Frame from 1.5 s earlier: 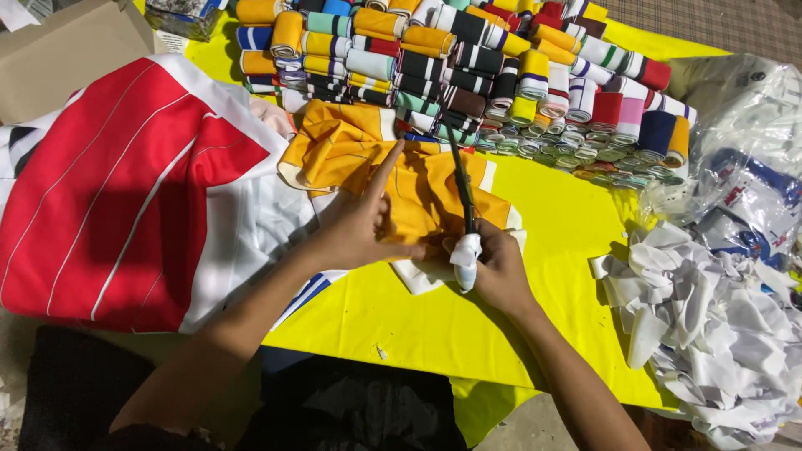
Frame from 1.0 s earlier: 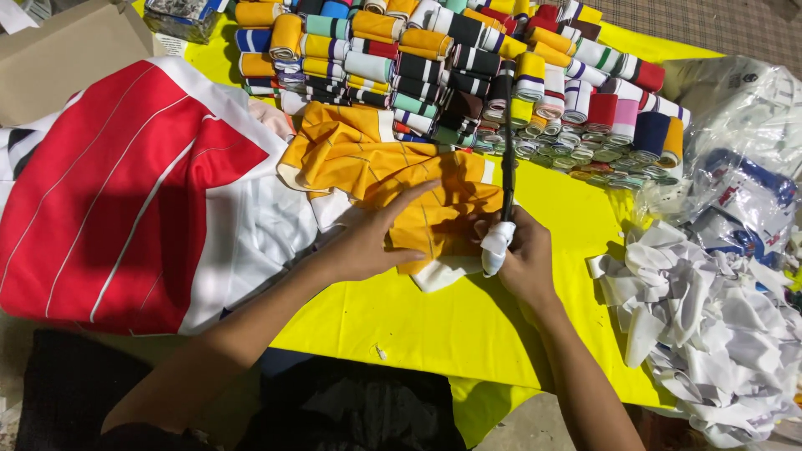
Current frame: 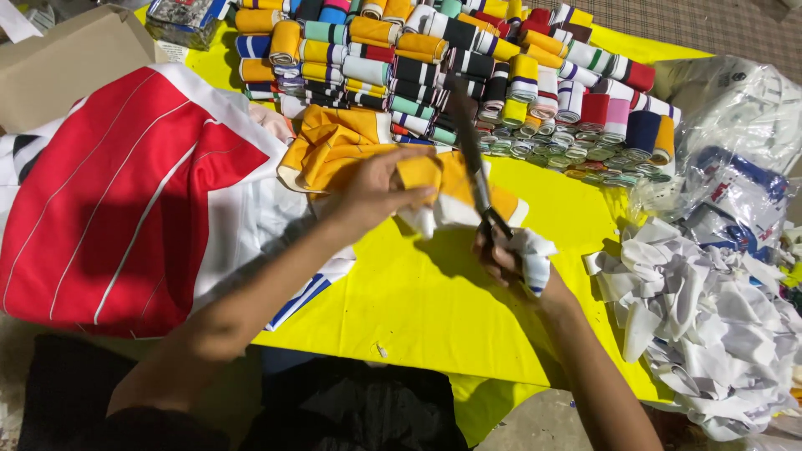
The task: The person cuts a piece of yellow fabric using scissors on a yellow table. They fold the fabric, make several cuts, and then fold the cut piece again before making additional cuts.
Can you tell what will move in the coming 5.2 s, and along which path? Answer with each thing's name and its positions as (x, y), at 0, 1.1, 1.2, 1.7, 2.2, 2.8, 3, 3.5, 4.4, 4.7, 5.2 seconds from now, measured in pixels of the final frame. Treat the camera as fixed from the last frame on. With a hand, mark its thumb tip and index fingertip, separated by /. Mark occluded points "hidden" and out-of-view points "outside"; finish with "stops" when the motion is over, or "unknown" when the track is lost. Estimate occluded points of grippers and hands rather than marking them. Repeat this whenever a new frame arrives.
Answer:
black scissors with cloth-wrapped handle: (482, 200) (466, 235) (466, 237) (461, 235) stops
golden-yellow fabric piece with white edge: (426, 182) (402, 138) (402, 139) (403, 134) (402, 138) (404, 143) (401, 143) stops
left hand: (420, 197)/(421, 156) (404, 160)/(392, 95) (403, 165)/(390, 102) (399, 159)/(390, 94) (410, 179)/(398, 96) (409, 191)/(405, 100) (409, 188)/(405, 99) (409, 185)/(407, 98) (414, 194)/(409, 99) (416, 196)/(412, 102) (415, 201)/(414, 106)
right hand: (483, 245)/(482, 246) (514, 284)/(493, 292) (512, 285)/(489, 290) (490, 301)/(465, 283) (474, 294)/(473, 300) (478, 290)/(478, 300) (478, 291)/(480, 301) stops

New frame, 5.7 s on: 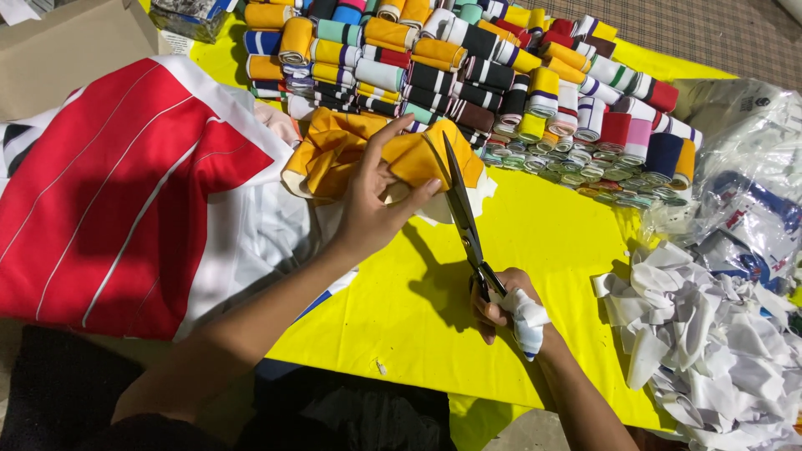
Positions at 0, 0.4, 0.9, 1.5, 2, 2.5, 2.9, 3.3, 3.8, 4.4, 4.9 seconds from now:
black scissors with cloth-wrapped handle: (472, 246) (463, 245) (443, 232) (445, 234) (448, 214) stops
golden-yellow fabric piece with white edge: (416, 160) (412, 156) (412, 149) (411, 148) (432, 125) (431, 126) (428, 127) (428, 130) (427, 129) (430, 135) (428, 136)
left hand: (433, 190)/(410, 114) (436, 184)/(402, 115) (414, 156)/(420, 140) (425, 175)/(412, 108) (451, 155)/(439, 77) (443, 158)/(433, 79) (439, 160)/(432, 76) (442, 166)/(433, 78) (442, 166)/(431, 77) (448, 168)/(432, 83) (446, 172)/(430, 83)
right hand: (486, 303)/(491, 323) (472, 304)/(479, 325) (453, 284)/(451, 310) (446, 289)/(444, 306) (444, 262)/(436, 278) (438, 264)/(431, 277) (442, 276)/(436, 270) (440, 272)/(437, 281) (443, 277)/(443, 288) (450, 279)/(454, 295) (453, 282)/(452, 278)

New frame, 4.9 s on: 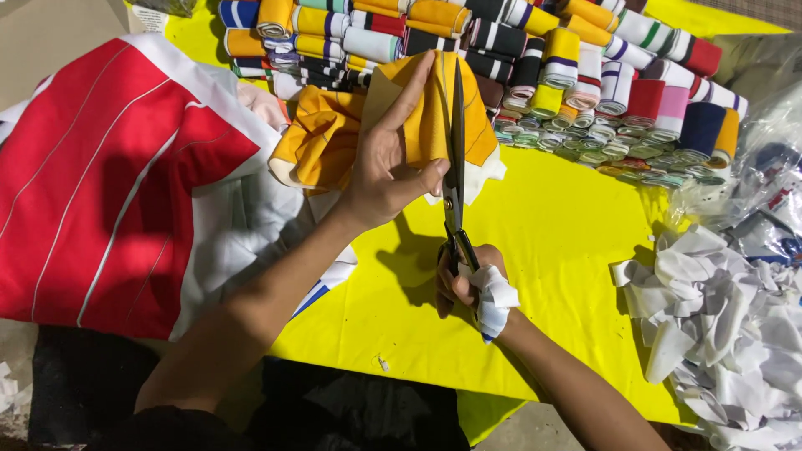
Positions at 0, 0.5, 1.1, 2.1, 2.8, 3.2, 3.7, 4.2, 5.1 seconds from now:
golden-yellow fabric piece with white edge: (426, 123) (424, 122) (424, 125) (427, 139) (420, 135) (418, 133) (406, 125) (409, 129) (410, 133)
left hand: (448, 164)/(428, 60) (442, 166)/(426, 65) (442, 168)/(424, 67) (447, 196)/(429, 83) (441, 195)/(424, 85) (436, 189)/(420, 80) (419, 151)/(394, 72) (425, 162)/(393, 72) (428, 162)/(406, 82)
right hand: (458, 283)/(457, 278) (460, 288)/(452, 289) (455, 280)/(461, 291) (446, 281)/(458, 294) (436, 275)/(448, 289) (432, 275)/(444, 289) (443, 286)/(448, 297) (455, 299)/(455, 302) (453, 297)/(445, 299)

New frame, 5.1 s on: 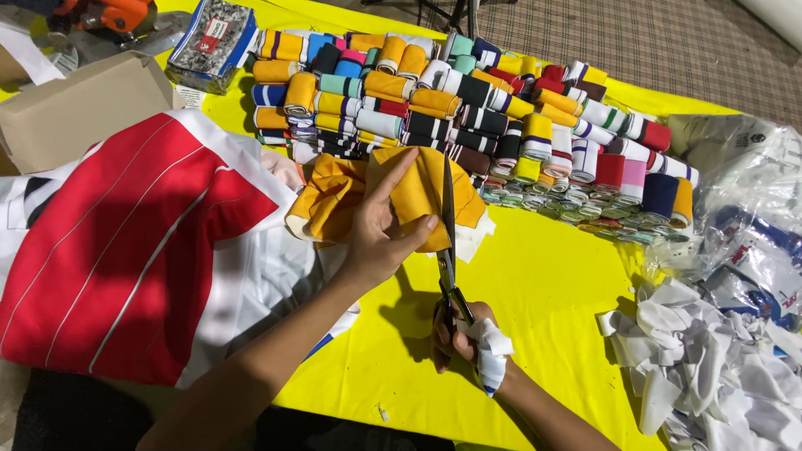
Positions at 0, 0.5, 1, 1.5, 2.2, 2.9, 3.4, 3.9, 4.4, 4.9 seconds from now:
left hand: (434, 219)/(415, 153) (434, 222)/(411, 148) (433, 224)/(410, 147) (434, 226)/(412, 147) (432, 225)/(410, 145) (435, 231)/(415, 147) (434, 231)/(415, 148) (435, 234)/(414, 147) (436, 235)/(414, 148) (426, 206)/(411, 147)
right hand: (456, 340)/(448, 342) (440, 331)/(465, 343) (445, 326)/(462, 341) (449, 328)/(467, 346) (458, 343)/(456, 342) (445, 330)/(465, 342) (445, 324)/(468, 345) (455, 330)/(460, 343) (442, 322)/(461, 339) (446, 324)/(463, 342)

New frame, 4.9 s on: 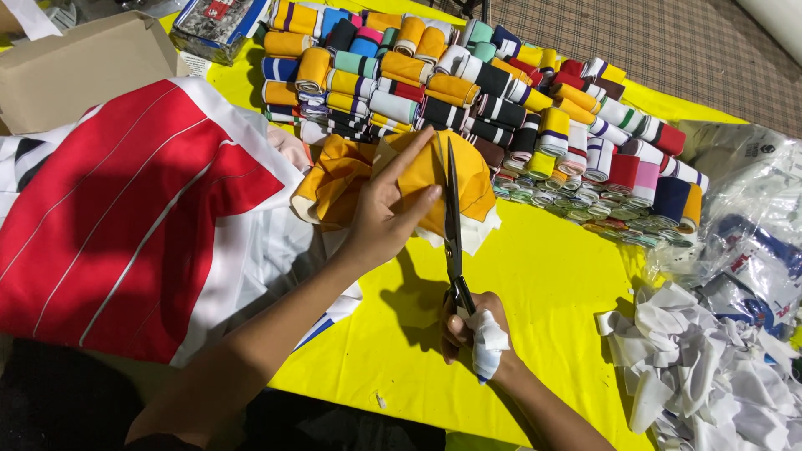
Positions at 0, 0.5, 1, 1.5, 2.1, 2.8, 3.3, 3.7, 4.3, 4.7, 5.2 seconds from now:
left hand: (439, 193)/(427, 131) (447, 210)/(429, 132) (448, 213)/(431, 132) (443, 201)/(432, 132) (442, 201)/(425, 126) (441, 208)/(426, 123) (441, 214)/(426, 124) (444, 221)/(430, 125) (435, 187)/(420, 119) (444, 204)/(418, 116) (445, 213)/(426, 122)

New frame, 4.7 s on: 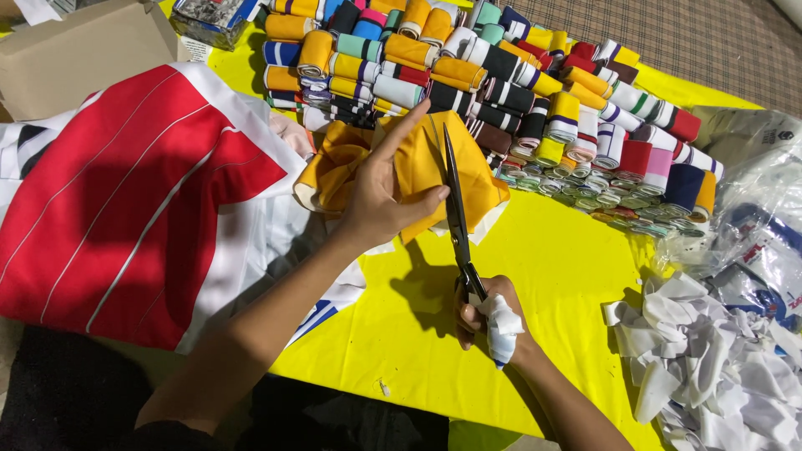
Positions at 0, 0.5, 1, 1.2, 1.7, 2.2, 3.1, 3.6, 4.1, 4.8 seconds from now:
left hand: (449, 194)/(423, 103) (450, 203)/(431, 109) (454, 202)/(432, 108) (453, 203)/(433, 108) (453, 206)/(432, 110) (457, 212)/(437, 111) (444, 190)/(426, 106) (443, 198)/(429, 110) (443, 200)/(430, 110) (442, 186)/(426, 113)

